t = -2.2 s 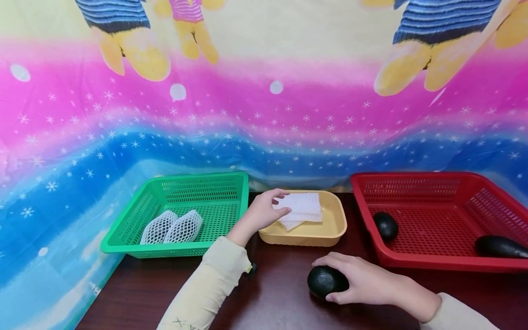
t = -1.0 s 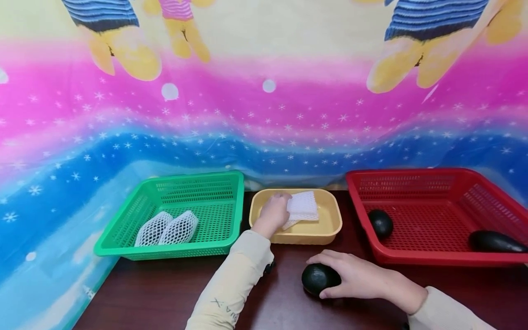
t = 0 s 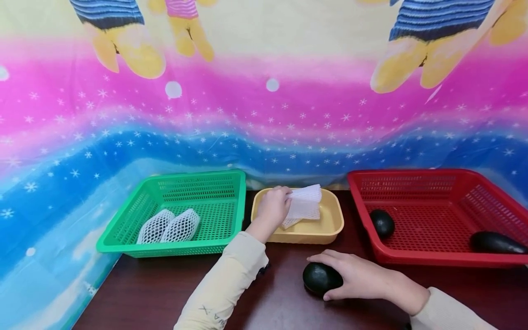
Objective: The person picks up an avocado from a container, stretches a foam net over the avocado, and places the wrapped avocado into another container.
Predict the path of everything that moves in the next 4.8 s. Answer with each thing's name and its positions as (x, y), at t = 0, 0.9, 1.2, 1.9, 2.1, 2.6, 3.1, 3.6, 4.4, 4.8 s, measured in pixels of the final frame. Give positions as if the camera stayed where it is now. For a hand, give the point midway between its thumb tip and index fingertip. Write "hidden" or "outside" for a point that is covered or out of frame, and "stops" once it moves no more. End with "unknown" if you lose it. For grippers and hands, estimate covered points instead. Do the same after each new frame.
white foam net: (302, 194) (299, 201) (300, 205) (298, 224) (298, 231) (300, 241) (297, 248) (297, 249) (298, 249) (294, 257)
left hand: (294, 196) (291, 204) (291, 208) (286, 230) (287, 236) (300, 244) (292, 240) (285, 240) (301, 250) (297, 249)
right hand: (318, 280) (321, 274) (324, 263) (331, 242) (324, 247) (318, 256) (319, 255) (321, 257) (313, 259) (314, 259)

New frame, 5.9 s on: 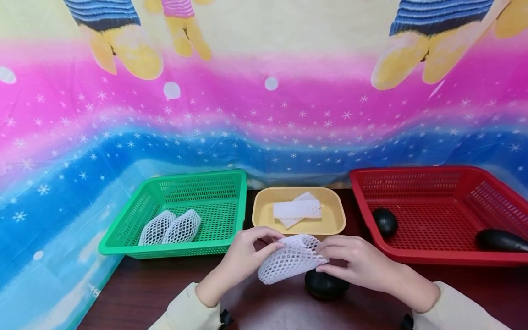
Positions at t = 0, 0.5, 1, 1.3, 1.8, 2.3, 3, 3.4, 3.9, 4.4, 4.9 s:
dark green avocado: (327, 283) (327, 283) (327, 283) (327, 283) (327, 283) (327, 283) (327, 283) (327, 283) (326, 282) (325, 273) (323, 255)
white foam net: (291, 258) (292, 255) (294, 262) (291, 259) (290, 257) (291, 257) (271, 251) (267, 252) (269, 253) (270, 255) (274, 259)
left hand: (287, 244) (277, 239) (296, 251) (289, 249) (284, 249) (300, 264) (278, 254) (270, 258) (272, 263) (272, 263) (276, 264)
right hand: (319, 270) (322, 265) (313, 270) (314, 263) (313, 262) (309, 269) (320, 255) (327, 269) (323, 284) (321, 274) (320, 257)

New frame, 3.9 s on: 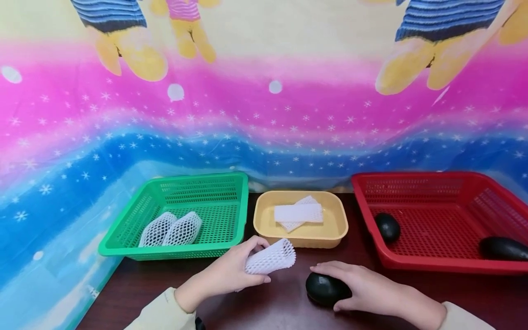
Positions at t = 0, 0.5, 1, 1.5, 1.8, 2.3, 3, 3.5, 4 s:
dark green avocado: (328, 288) (328, 279) (326, 261) (322, 260) (318, 260) (312, 262) (308, 261) (300, 263) (298, 263)
white foam net: (271, 258) (272, 260) (275, 263) (280, 263) (285, 261) (289, 261) (290, 261) (294, 264) (293, 264)
left hand: (273, 267) (273, 268) (278, 269) (284, 267) (288, 265) (296, 262) (298, 262) stops
right hand: (324, 290) (323, 280) (322, 262) (316, 261) (314, 261) (314, 262) (318, 263) (314, 268) (313, 265)

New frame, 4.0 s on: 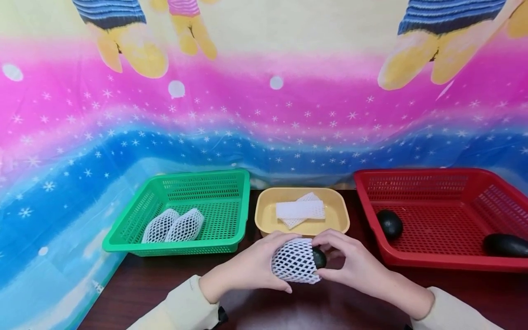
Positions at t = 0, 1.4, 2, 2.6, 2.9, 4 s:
dark green avocado: (299, 259) (286, 254) (289, 259) (285, 256) (278, 248) (222, 203)
white foam net: (295, 260) (291, 255) (292, 259) (289, 256) (282, 248) (224, 201)
left hand: (301, 262) (293, 255) (295, 261) (292, 255) (285, 247) (225, 203)
right hand: (314, 262) (321, 260) (317, 265) (314, 258) (319, 253) (389, 217)

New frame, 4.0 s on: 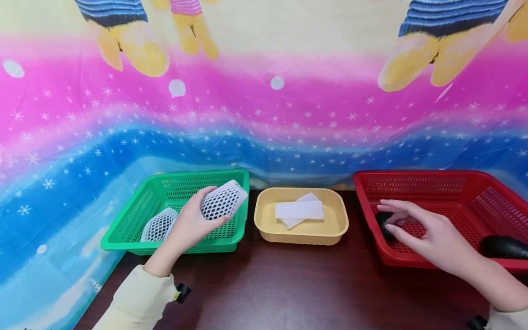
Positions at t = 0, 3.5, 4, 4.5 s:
dark green avocado: (221, 203) (212, 222) stops
white foam net: (224, 201) (216, 217) (215, 219) (213, 226)
dark green avocado: (503, 247) hidden hidden (475, 219)
left hand: (225, 202) (216, 221) (217, 215) (219, 204)

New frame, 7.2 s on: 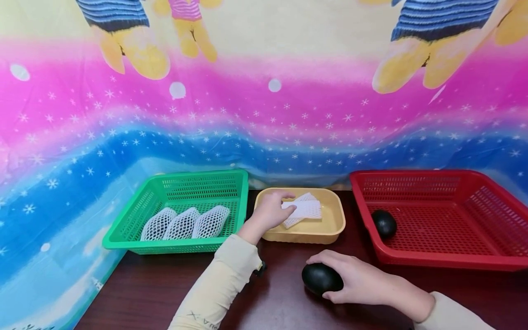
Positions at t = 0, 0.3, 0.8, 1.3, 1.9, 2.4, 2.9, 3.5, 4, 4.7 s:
white foam net: (299, 209) (301, 209) (302, 210) (303, 208) (304, 204) (306, 203) (307, 205) (303, 206) (294, 220) (288, 242)
left hand: (299, 202) (301, 205) (299, 207) (299, 210) (299, 207) (301, 207) (302, 211) (298, 211) (287, 224) (288, 246)
right hand: (317, 281) (316, 282) (313, 282) (312, 281) (312, 280) (312, 277) (312, 275) (320, 259) (332, 245) (314, 253)

